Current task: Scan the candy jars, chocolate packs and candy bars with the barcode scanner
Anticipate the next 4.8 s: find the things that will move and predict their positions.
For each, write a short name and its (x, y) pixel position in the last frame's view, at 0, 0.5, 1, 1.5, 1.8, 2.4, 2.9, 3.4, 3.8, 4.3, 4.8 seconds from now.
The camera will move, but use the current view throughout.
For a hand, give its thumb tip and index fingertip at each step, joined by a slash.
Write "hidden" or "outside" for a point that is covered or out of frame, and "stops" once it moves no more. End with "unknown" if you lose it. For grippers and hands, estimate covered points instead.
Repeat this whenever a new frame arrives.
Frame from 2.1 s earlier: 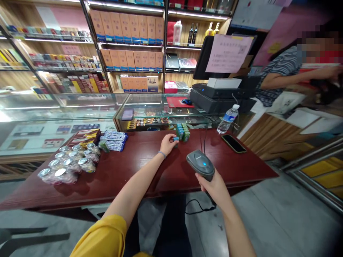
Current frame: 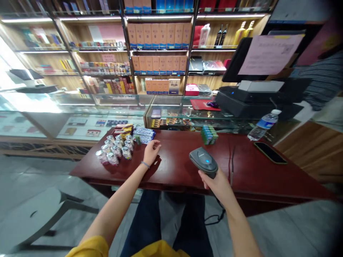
gray barcode scanner: (204, 161) (187, 159) (188, 160) (188, 161) (187, 165) (184, 168) (190, 168) (222, 168) (240, 170) stops
small green candy box: (136, 139) (142, 140) (149, 140) (157, 140) (158, 146) (159, 147) (160, 147) (189, 143) (210, 144) (215, 142) (216, 141)
left hand: (160, 145)/(160, 143) (139, 137)/(141, 132) (137, 139)/(139, 138) (157, 145)/(154, 140) (159, 151)/(156, 146) (159, 152)/(156, 146) (160, 151)/(158, 146) (191, 147)/(189, 142) (211, 148)/(210, 143) (215, 146)/(213, 142) (214, 146)/(213, 144)
right hand: (198, 171)/(204, 169) (181, 169)/(186, 164) (183, 170)/(188, 166) (183, 171)/(188, 166) (182, 175)/(186, 168) (182, 179)/(184, 170) (188, 179)/(190, 171) (218, 177)/(221, 174) (235, 178)/(238, 174) (239, 176)/(241, 173) (238, 174)/(240, 173)

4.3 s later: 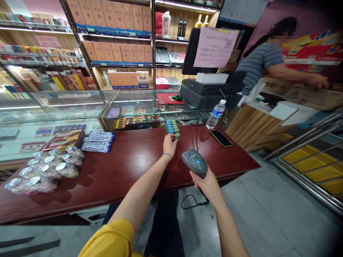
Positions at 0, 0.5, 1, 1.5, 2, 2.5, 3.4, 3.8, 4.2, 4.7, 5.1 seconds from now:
gray barcode scanner: (195, 162) (194, 162) (186, 163) (153, 166) (123, 175) (124, 176) (131, 180) (127, 185) (127, 184) (146, 174) (160, 169)
clear candy jar with silver lid: (68, 170) (68, 170) (68, 170) (68, 170) (63, 176) (70, 173) (98, 157) (96, 156) (95, 157) (108, 152) (133, 143)
left hand: (177, 141)/(175, 137) (176, 140)/(175, 138) (166, 143)/(164, 139) (108, 161)/(106, 158) (60, 178)/(57, 172) (74, 176)/(68, 165) (92, 154)/(93, 147) (90, 154)/(90, 149) (91, 153)/(92, 148) (111, 150)/(108, 142) (139, 142)/(136, 139)
right hand: (190, 171)/(193, 166) (189, 169)/(193, 166) (180, 171)/(184, 167) (146, 178)/(152, 175) (117, 189)/(125, 180) (118, 191)/(126, 181) (129, 193)/(134, 181) (126, 199)/(127, 188) (125, 197)/(129, 186) (142, 186)/(147, 177) (155, 179)/(160, 172)

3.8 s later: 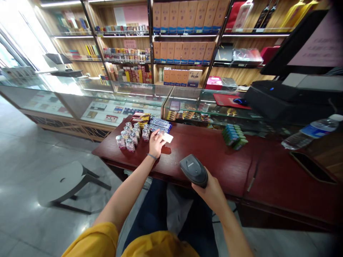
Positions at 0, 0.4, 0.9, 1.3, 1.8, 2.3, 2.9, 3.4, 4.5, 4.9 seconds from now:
gray barcode scanner: (194, 171) (195, 169) (214, 168) (233, 170) (251, 171) (252, 171) (251, 173) (249, 171) (208, 166) (198, 167)
clear candy jar with silver lid: (166, 137) (166, 137) (176, 136) (195, 136) (214, 131) (219, 128) stops
left hand: (162, 134)/(159, 130) (162, 133)/(161, 129) (177, 135)/(173, 128) (199, 137)/(196, 133) (219, 132)/(215, 128) (224, 129)/(221, 124) (223, 132)/(221, 125) (221, 133)/(221, 125) (148, 137)/(146, 128) (151, 141)/(143, 128)
right hand: (193, 182)/(193, 173) (194, 181)/(196, 173) (211, 178)/(214, 172) (228, 178)/(230, 173) (243, 177)/(247, 177) (245, 175)/(247, 174) (245, 176)/(246, 172) (242, 175)/(243, 172) (200, 174)/(203, 173) (194, 176)/(196, 172)

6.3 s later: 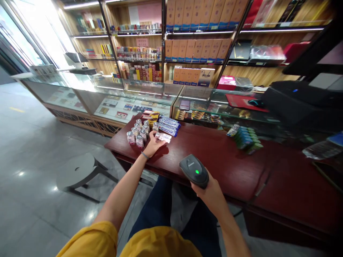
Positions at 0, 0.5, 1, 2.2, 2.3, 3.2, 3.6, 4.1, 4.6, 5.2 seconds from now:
gray barcode scanner: (194, 171) (208, 169) (227, 167) (256, 173) (257, 173) (241, 169) (221, 169) (211, 169) (214, 171) (222, 172)
clear candy jar with silver lid: (163, 138) (168, 136) (192, 128) (226, 127) stops
clear candy jar with silver lid: (140, 142) (140, 142) (140, 142) (140, 142) (140, 142) (140, 142) (140, 142) (139, 142) (141, 142) (179, 136)
left hand: (165, 141)/(157, 133) (172, 138)/(165, 127) (196, 130)/(192, 121) (229, 132)/(227, 123) (229, 133)/(227, 121) (186, 134)/(185, 129) (155, 143)/(153, 139) (144, 147)/(135, 135) (145, 148)/(138, 139) (180, 141)/(171, 128)
right hand: (193, 182)/(194, 175) (204, 179)/(207, 174) (220, 174)/(222, 169) (251, 176)/(251, 173) (251, 176)/(250, 174) (233, 174)/(234, 175) (213, 177)/(218, 176) (204, 177)/(208, 176) (206, 179)/(211, 175) (214, 180)/(218, 175)

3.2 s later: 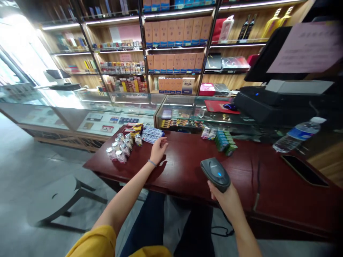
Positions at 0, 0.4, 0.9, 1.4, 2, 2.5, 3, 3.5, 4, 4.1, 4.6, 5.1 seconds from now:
gray barcode scanner: (215, 173) (198, 177) (189, 178) (192, 180) (199, 180) (196, 182) (197, 185) (211, 184) (226, 186) (228, 187) (241, 189) (239, 189)
clear candy jar with silver lid: (121, 156) (121, 156) (121, 158) (123, 158) (160, 147) (168, 146) (169, 147) (179, 143) (201, 140) (203, 139) (206, 136) (206, 136)
left hand: (167, 143)/(166, 139) (135, 158)/(134, 153) (125, 162)/(115, 152) (127, 163)/(118, 155) (160, 152)/(151, 139) (171, 150)/(164, 144) (171, 151)/(165, 144) (182, 149)/(177, 142) (204, 145)/(199, 139) (207, 144)/(201, 139) (209, 141)/(204, 136) (209, 142)/(203, 132)
right hand: (208, 180)/(212, 181) (190, 186)/(197, 184) (182, 188)/(188, 185) (184, 189)/(190, 184) (191, 189)/(197, 183) (191, 192)/(196, 186) (192, 196)/(196, 187) (206, 193)/(210, 188) unknown

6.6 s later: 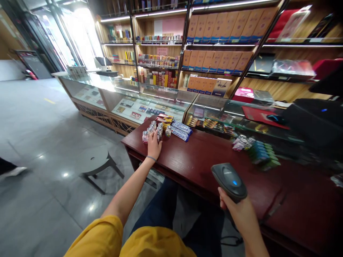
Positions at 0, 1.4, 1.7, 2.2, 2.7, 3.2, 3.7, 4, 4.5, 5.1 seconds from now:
gray barcode scanner: (229, 181) (247, 192) (248, 194) (255, 196) (286, 214) (310, 228) (310, 225) (306, 223) (303, 222) (306, 224)
clear candy jar with silver lid: (159, 136) (210, 146) (212, 146) (212, 144) (235, 149) (244, 148) (243, 148) stops
left hand: (160, 142)/(158, 130) (210, 148)/(204, 138) (213, 149)/(206, 138) (214, 145)/(207, 136) (241, 155)/(237, 143) (248, 155)/(246, 145) (246, 154)/(244, 143) (244, 154)/(242, 143) (243, 153)/(242, 142) (245, 154)/(239, 140)
right hand: (218, 188)/(220, 190) (239, 198)/(244, 194) (239, 201)/(242, 198) (245, 203)/(249, 197) (273, 218)/(276, 216) (298, 231)/(301, 229) (297, 226)/(298, 226) (294, 224)/(295, 222) (292, 224)/(292, 222) (293, 225)/(296, 223)

